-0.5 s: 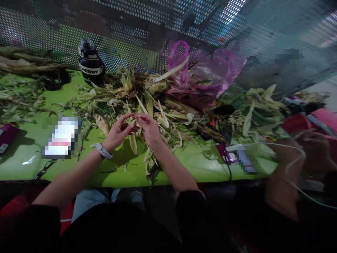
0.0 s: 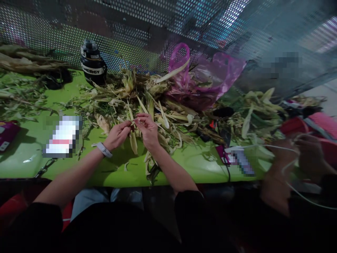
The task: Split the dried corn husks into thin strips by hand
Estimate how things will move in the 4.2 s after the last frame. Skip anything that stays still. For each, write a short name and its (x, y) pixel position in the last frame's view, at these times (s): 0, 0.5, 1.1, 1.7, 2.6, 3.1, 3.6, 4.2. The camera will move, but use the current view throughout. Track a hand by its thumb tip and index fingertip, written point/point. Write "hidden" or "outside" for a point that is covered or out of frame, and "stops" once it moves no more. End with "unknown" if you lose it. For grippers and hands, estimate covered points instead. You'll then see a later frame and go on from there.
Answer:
thin pale corn husk strip: (134, 122) (135, 121) (135, 122) (136, 124) (125, 114) (129, 119) stops
left hand: (130, 128)/(132, 132) (135, 124)/(129, 108) (137, 130)/(139, 128) (137, 128)/(137, 127) (126, 115)/(126, 114) (129, 119)/(128, 116) (131, 121)/(128, 116) (130, 121)/(128, 119)
right hand: (135, 121)/(135, 121) (141, 118)/(140, 118) (134, 121)/(132, 121) (138, 118)/(136, 122) (120, 143)/(123, 142) (123, 131)/(124, 134) (131, 123)/(130, 128) (130, 125)/(135, 133)

